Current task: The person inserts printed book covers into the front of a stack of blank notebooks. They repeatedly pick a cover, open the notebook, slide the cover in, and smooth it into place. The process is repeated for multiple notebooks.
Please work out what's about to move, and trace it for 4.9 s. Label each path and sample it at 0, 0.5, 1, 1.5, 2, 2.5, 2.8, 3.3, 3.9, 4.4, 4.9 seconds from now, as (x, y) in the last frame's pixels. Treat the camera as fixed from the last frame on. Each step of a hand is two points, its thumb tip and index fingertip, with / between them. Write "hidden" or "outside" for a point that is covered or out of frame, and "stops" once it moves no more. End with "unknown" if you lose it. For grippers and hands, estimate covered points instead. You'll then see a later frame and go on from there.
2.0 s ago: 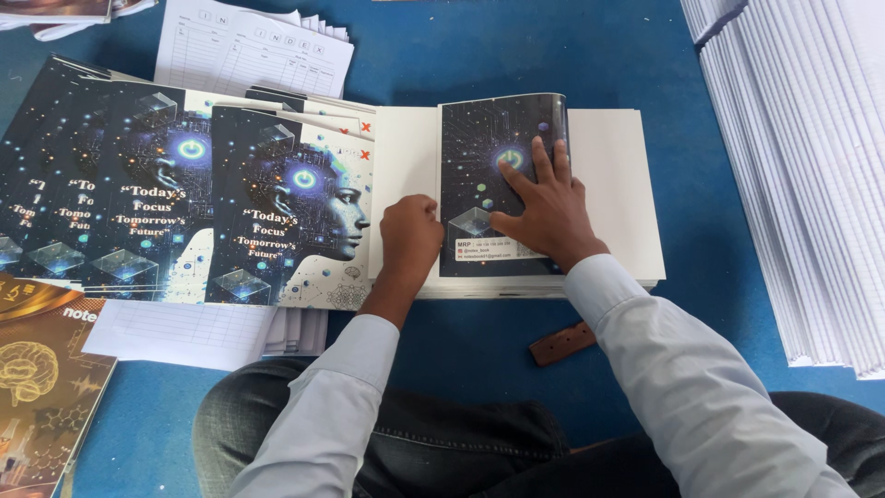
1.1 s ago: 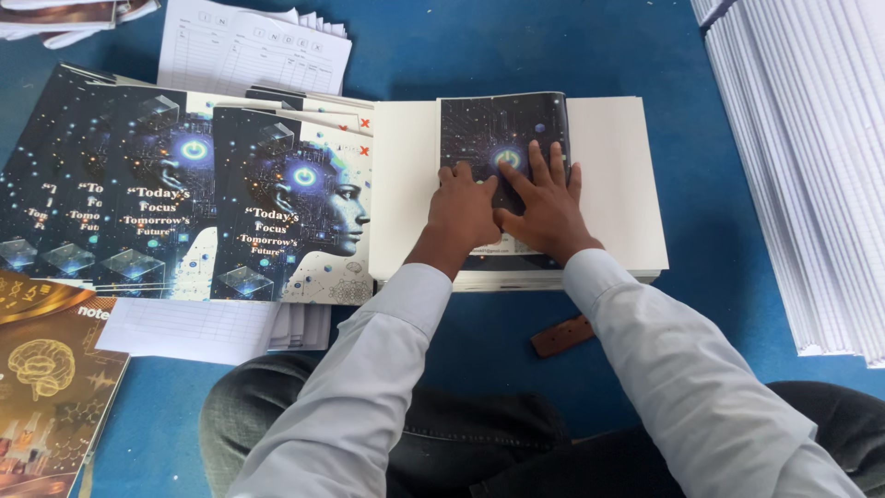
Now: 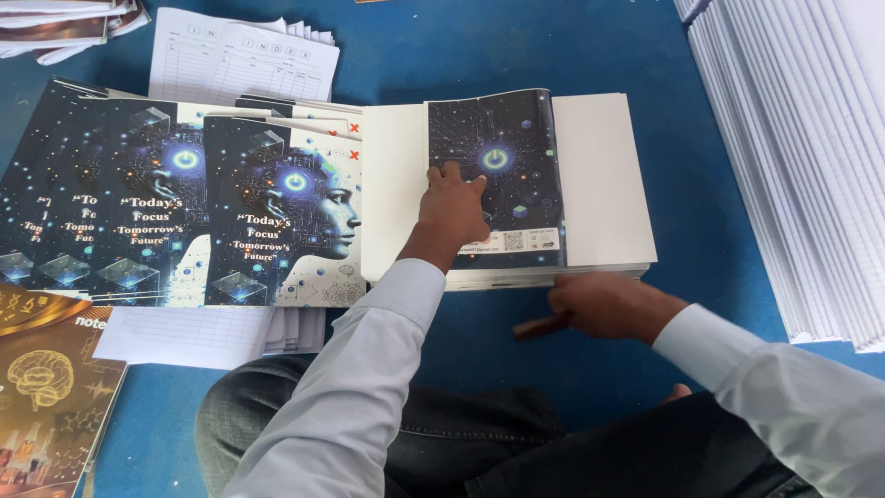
brown wooden block: (545, 326) (536, 239) (541, 170) (541, 100) (540, 106) (533, 210) (535, 236) (530, 287) (556, 311) stops
printed notebook cover with white inside: (495, 180) (490, 180) (491, 179) (491, 184) (492, 186) (489, 187) (491, 188) (488, 187) (498, 187) (480, 104) (242, 170)
left hand: (476, 236)/(479, 179) (477, 240)/(491, 168) (472, 237)/(493, 173) (472, 234)/(493, 173) (476, 237)/(492, 173) (475, 239)/(489, 177) (473, 233)/(491, 178) (472, 241)/(490, 177) (518, 265)/(519, 215) (451, 195)/(449, 166) (191, 218)/(178, 208)
right hand: (568, 322)/(568, 316) (553, 247)/(536, 223) (557, 183)/(546, 155) (552, 113)/(556, 85) (549, 119)/(552, 91) (549, 222)/(539, 195) (554, 249)/(542, 224) (550, 292)/(543, 282) (559, 219)/(554, 229) (577, 203)/(570, 212) (591, 228)/(645, 214)

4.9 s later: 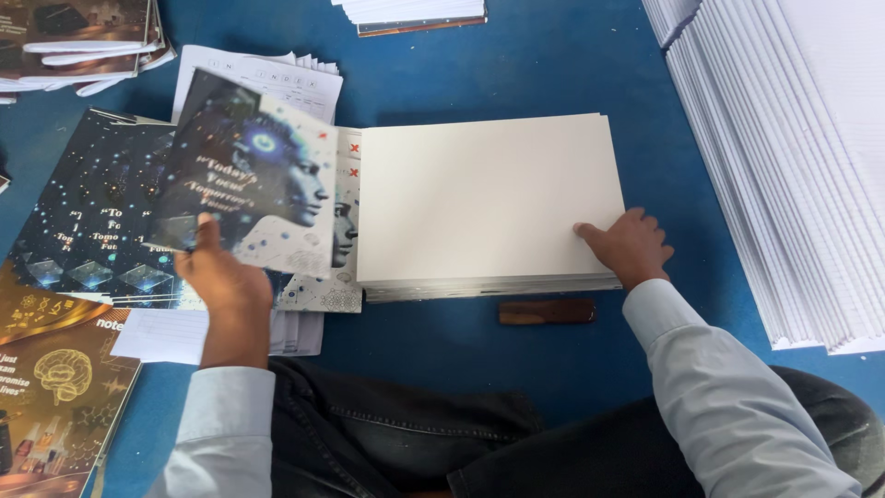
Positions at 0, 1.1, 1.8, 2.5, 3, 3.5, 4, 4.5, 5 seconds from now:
printed notebook cover with white inside: (252, 173) (285, 219) stops
printed notebook cover with white inside: (487, 199) (490, 181) (526, 182) (516, 180) (510, 169) (486, 182) stops
left hand: (204, 214)/(194, 205) (319, 208)/(335, 222) (402, 224)/(396, 218) (424, 222)/(417, 216) (428, 221)/(415, 199) (431, 222)/(419, 198) (427, 219)/(421, 211) stops
right hand: (577, 228)/(631, 215) (622, 188)/(626, 182) (665, 143)/(647, 161) (572, 146)/(573, 131) (523, 180)/(517, 144) (476, 209)/(502, 149) (474, 210)/(499, 163) (467, 210)/(495, 165) (462, 212)/(488, 166)

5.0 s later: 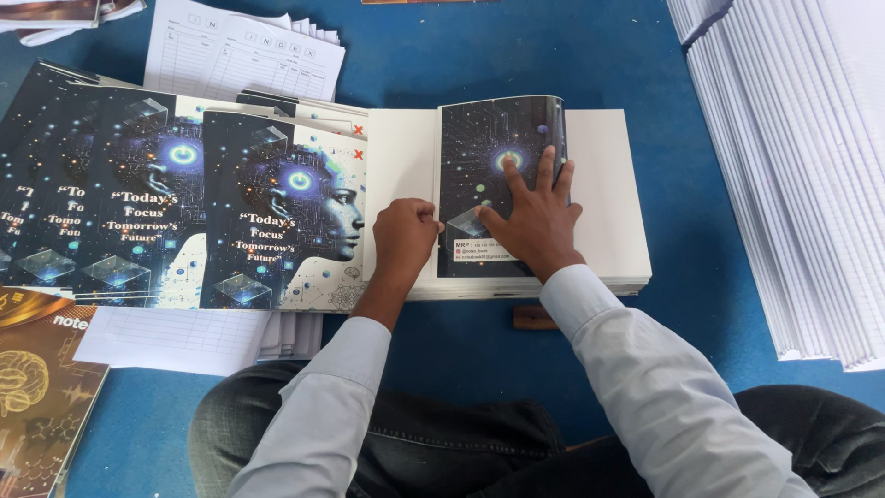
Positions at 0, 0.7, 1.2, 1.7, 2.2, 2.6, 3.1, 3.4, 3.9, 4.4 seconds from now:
brown wooden block: (539, 317) (539, 317) (539, 317) (539, 317) (540, 314) (533, 318) (543, 232) (546, 214) (549, 144) (553, 108)
left hand: (439, 223)/(432, 212) (439, 226)/(434, 212) (451, 221)/(450, 215) (473, 251)/(460, 193) (473, 252)/(484, 183) (474, 246)/(488, 179) (472, 250)/(482, 185) (470, 251)/(484, 183) (471, 245)/(485, 184) (468, 236)/(484, 182)
right hand: (479, 213)/(507, 164) (477, 217)/(504, 168) (477, 215)/(502, 169) (494, 211)/(512, 181) (559, 314)/(563, 317) (555, 317)/(553, 310) (567, 242)/(549, 216) (568, 225)/(553, 199) (569, 154)/(562, 125) (562, 118)/(564, 90)

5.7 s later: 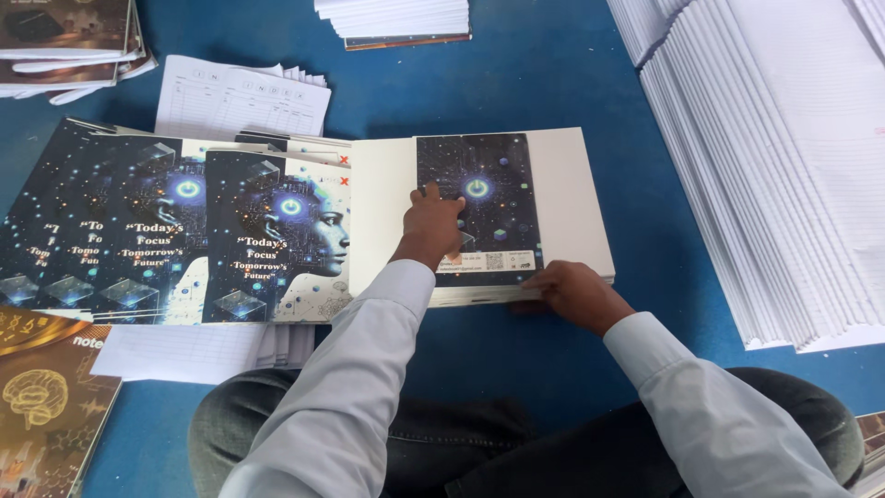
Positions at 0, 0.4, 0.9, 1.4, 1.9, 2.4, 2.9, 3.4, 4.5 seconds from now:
brown wooden block: (534, 306) (556, 314) stops
printed notebook cover with white inside: (477, 209) (479, 207) (469, 189) (368, 166) (230, 216) (264, 225) (276, 234) stops
printed notebook cover with white inside: hidden hidden hidden (492, 215) (482, 215) (485, 211) (480, 199) (506, 201) (483, 183)
left hand: (452, 250)/(463, 203) (453, 245)/(461, 200) (500, 267)/(497, 212) (353, 220)/(334, 205) (195, 257)/(163, 243) (220, 288)/(154, 280) (313, 222)/(333, 236) (383, 242)/(371, 225) (422, 241)/(414, 221)
right hand: (544, 290)/(527, 284) (533, 252)/(547, 237) (544, 215)/(522, 229) (566, 244)/(603, 225) (567, 259)/(606, 248) (607, 226)/(620, 215) (622, 211)/(619, 200) (639, 182)/(633, 184) (461, 230)/(495, 152)

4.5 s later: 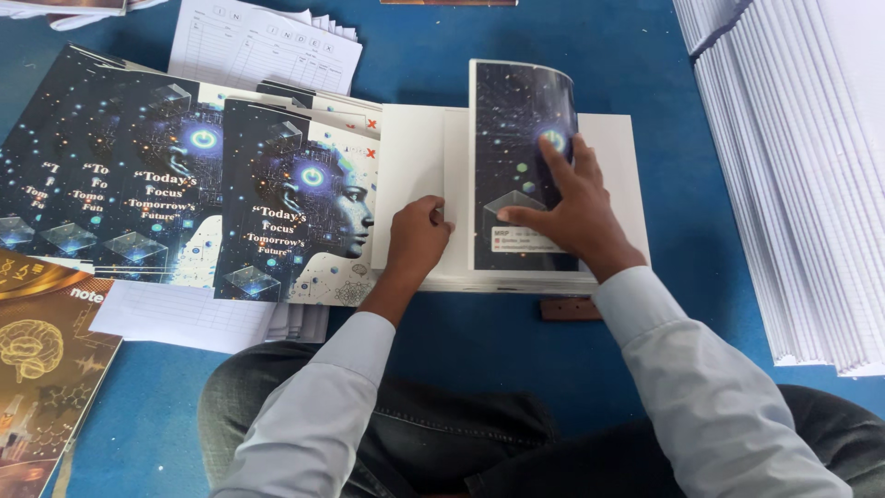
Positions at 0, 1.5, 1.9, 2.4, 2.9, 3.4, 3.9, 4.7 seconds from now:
printed notebook cover with white inside: (521, 169) (514, 187) stops
left hand: (451, 225)/(443, 203) (453, 220)/(446, 210) (448, 221)/(443, 228) (444, 212)/(446, 196) (472, 220)/(469, 201) (480, 222)/(492, 180) stops
right hand: (500, 217)/(542, 137) (504, 202)/(529, 155) (504, 203)/(528, 157) (504, 204)/(526, 160) (504, 200)/(527, 160) (508, 199)/(528, 161) (570, 232)/(580, 244) (599, 315)/(599, 311)

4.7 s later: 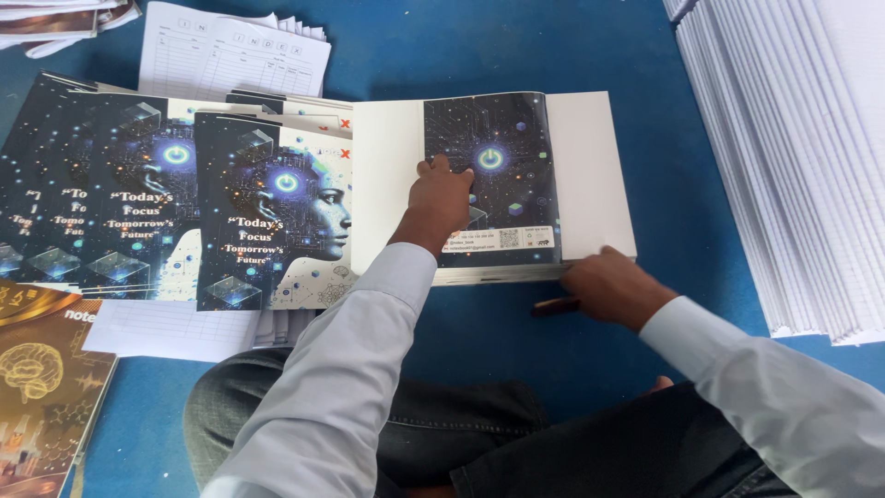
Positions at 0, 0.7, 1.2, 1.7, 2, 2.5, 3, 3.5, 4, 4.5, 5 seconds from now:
brown wooden block: (560, 306) (538, 213) (540, 181) (543, 106) (541, 77) (536, 111) (543, 216) (548, 269) (553, 281) stops
left hand: (455, 210)/(469, 172) (466, 245)/(462, 177) (468, 246)/(466, 167) (472, 246)/(468, 165) (471, 245)/(469, 164) (474, 246)/(469, 166) (469, 242)/(467, 176) (468, 242)/(467, 175) (466, 241)/(468, 174) (478, 238)/(474, 208) (497, 246)/(487, 197)
right hand: (578, 300)/(578, 297) (558, 228)/(532, 199) (557, 201)/(542, 172) (557, 130)/(547, 96) (553, 102)/(549, 67) (550, 128)/(539, 104) (561, 223)/(539, 202) (559, 260)/(539, 255) (550, 257)/(549, 235) (540, 235)/(570, 203) (564, 184)/(542, 212)

